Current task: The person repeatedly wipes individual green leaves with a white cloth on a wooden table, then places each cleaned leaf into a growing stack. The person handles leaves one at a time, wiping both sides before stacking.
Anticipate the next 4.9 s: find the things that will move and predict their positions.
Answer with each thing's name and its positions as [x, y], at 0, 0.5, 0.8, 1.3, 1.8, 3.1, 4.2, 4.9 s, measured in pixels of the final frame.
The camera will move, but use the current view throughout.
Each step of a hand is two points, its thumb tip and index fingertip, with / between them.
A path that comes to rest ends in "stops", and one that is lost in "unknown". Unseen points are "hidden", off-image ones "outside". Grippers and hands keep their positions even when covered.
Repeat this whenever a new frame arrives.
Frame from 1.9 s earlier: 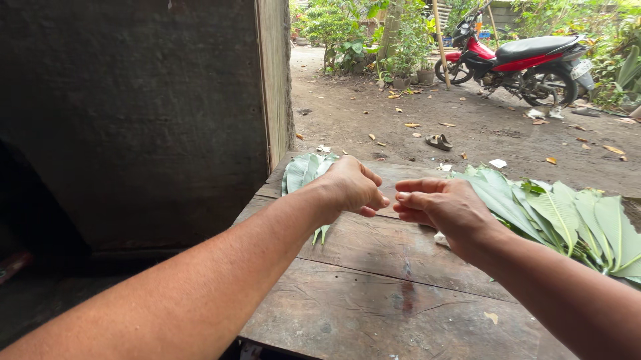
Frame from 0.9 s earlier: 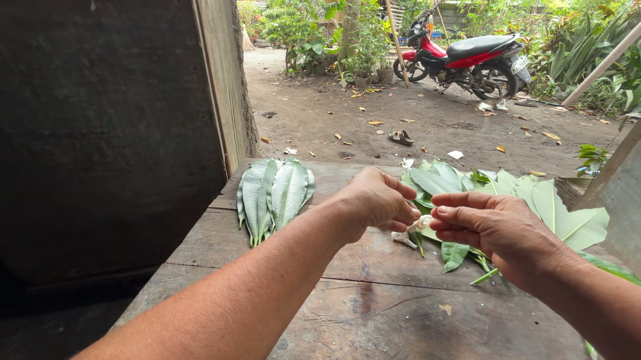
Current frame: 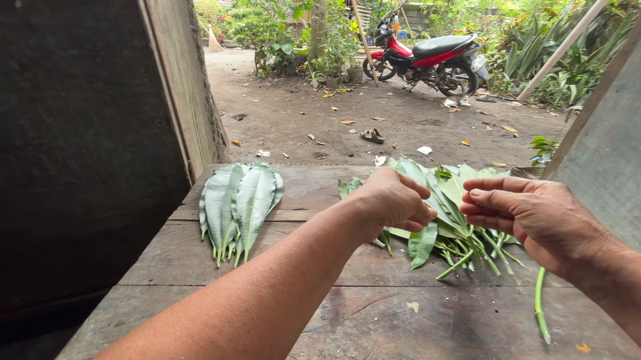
long dark green leaf: [406, 172] [406, 172] [406, 172] [412, 178] [414, 147] [420, 157] [439, 200] [380, 217]
green leaf with a torn tip: [455, 188] [455, 188] [455, 188] [461, 175] [545, 161] [573, 263] hidden hidden
left hand: [433, 217]/[429, 198] [455, 225]/[451, 206] [453, 232]/[452, 221] [466, 217]/[461, 202] [458, 204]/[457, 186] [451, 227]/[439, 177] [428, 213]/[429, 186] [364, 235]/[370, 206]
right hand: [483, 192]/[468, 189] [505, 196]/[491, 196] [476, 220]/[474, 219] [483, 207]/[481, 199] [476, 205]/[464, 210] [491, 208]/[499, 222] [454, 196]/[444, 197] [400, 212]/[392, 212]

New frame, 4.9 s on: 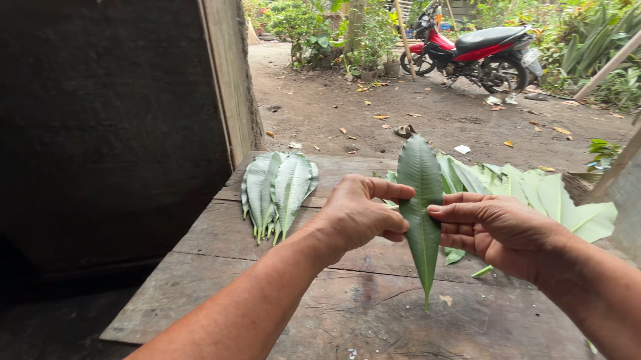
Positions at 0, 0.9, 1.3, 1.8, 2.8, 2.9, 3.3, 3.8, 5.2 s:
long dark green leaf: [422, 208] [361, 236] [352, 237] [349, 252] [349, 254] stops
small white cloth: [400, 207] [400, 207] [400, 207] [400, 207] [355, 271] [349, 290] [346, 265] [342, 227] [321, 220]
left hand: [405, 225]/[411, 197] [343, 260]/[349, 228] [334, 259]/[342, 230] [342, 267]/[340, 234] [354, 327]/[332, 249] [354, 328]/[332, 251] [354, 331]/[332, 250] [357, 331]/[328, 258] [358, 329]/[329, 235]
right hand: [442, 205]/[433, 205] [375, 235]/[375, 234] [355, 246]/[366, 228] [353, 254]/[368, 210] [367, 273]/[364, 270] [360, 294]/[362, 288] [354, 269]/[355, 263] [350, 226]/[344, 224] [333, 219]/[328, 214]

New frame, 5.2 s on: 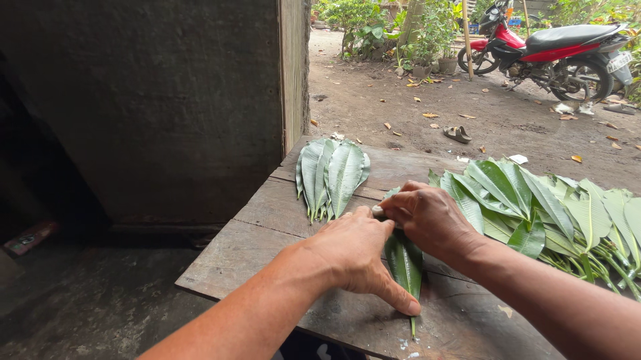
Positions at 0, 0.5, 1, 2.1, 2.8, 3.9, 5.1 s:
small white cloth: [380, 211] [412, 199] [392, 206] [414, 239] [399, 195] [411, 287] [401, 258]
left hand: [411, 320]/[383, 227] [406, 320]/[370, 254] [407, 321]/[371, 257] [404, 319]/[362, 263] [407, 320]/[368, 257] [404, 324]/[373, 248] [408, 337]/[396, 221]
right hand: [388, 212]/[383, 206] [419, 202]/[411, 198] [401, 208]/[393, 200] [416, 237]/[411, 228] [413, 198]/[402, 191] [420, 297]/[411, 288] [410, 265]/[403, 255]

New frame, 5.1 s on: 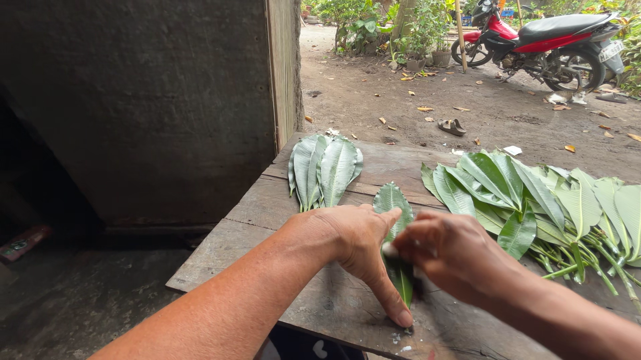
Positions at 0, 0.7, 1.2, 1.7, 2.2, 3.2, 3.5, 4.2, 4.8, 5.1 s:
long dark green leaf: [396, 241] [397, 247] [398, 245] [396, 243] [396, 243] [394, 238] [379, 237] [394, 224] [388, 236] [386, 244]
small white cloth: [391, 250] [381, 192] [428, 192] [450, 197] [482, 206] [482, 206] [482, 206] [482, 206] [482, 206] [438, 204]
left hand: [398, 328]/[387, 213] [393, 332]/[359, 258] [395, 316]/[362, 251] [379, 231]/[372, 227] [383, 219]/[380, 222] [398, 226]/[393, 225] [392, 235]/[387, 212] [396, 228]/[395, 214] [385, 240]/[377, 211] [378, 249]/[371, 231]
right hand: [400, 256]/[393, 247] [390, 192]/[387, 189] [442, 196]/[436, 196] [443, 213]/[429, 215] [437, 218]/[418, 217] [418, 209]/[399, 201] [417, 209]/[399, 202] [413, 219]/[404, 210] [400, 241]/[406, 199] [433, 203]/[433, 187]

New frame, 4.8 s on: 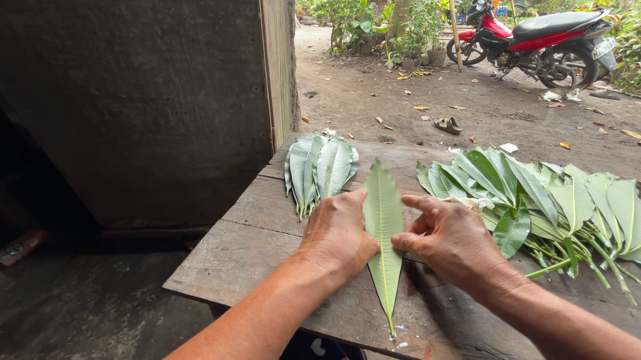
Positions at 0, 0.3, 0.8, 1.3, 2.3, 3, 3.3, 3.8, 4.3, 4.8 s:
small white cloth: [469, 204] [432, 202] [408, 225] [377, 249] [386, 204] [359, 215] [351, 206] [381, 203] [362, 209] [362, 184]
left hand: [381, 240]/[373, 211] [374, 249]/[367, 231] [394, 302]/[371, 266] [392, 309]/[358, 265] [391, 307]/[352, 263] [390, 310]/[351, 258] [388, 309]/[365, 254] [391, 309]/[366, 258] [390, 309]/[370, 244] [392, 312]/[368, 247]
right hand: [396, 240]/[401, 198] [428, 201]/[428, 186] [410, 232]/[398, 224] [382, 257]/[380, 250] [387, 204]/[383, 203] [368, 218]/[363, 211] [363, 208]/[357, 200] [385, 205]/[374, 202] [377, 213]/[364, 206] [375, 184]/[366, 180]

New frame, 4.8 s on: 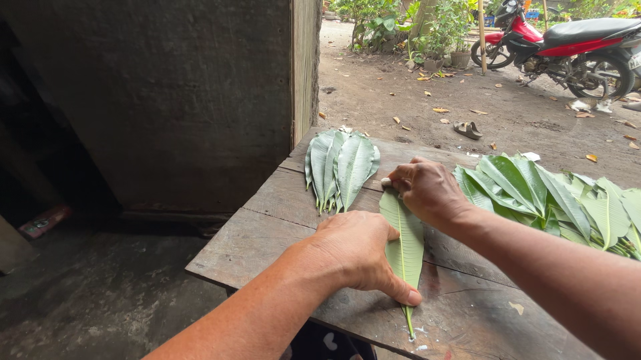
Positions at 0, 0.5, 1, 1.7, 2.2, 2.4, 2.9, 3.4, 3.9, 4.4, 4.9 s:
long dark green leaf: [404, 246] [405, 245] [403, 240] [402, 241] [406, 223] [403, 220] [404, 221] [411, 228] [418, 217] [423, 213] [419, 211]
small white cloth: [387, 182] [414, 239] [399, 266] [450, 213] [517, 223] [517, 223] [517, 223] [517, 223] hidden hidden hidden
left hand: [415, 313]/[390, 245] [412, 335]/[390, 244] [410, 335]/[382, 262] [411, 323]/[367, 254] [429, 285]/[397, 255] [429, 277]/[383, 227] [412, 240]/[400, 214] [411, 235]/[405, 215] [429, 226]/[426, 201] [429, 233]/[424, 185] [412, 217]/[409, 178]
right hand: [398, 182]/[389, 178] [420, 243]/[418, 235] [405, 266]/[402, 265] [456, 217]/[459, 216] [418, 233]/[412, 221] [415, 233]/[407, 220] [409, 226]/[405, 217] [411, 223]/[407, 215] [426, 203]/[408, 199] [440, 202]/[425, 195] [439, 213]/[425, 195]

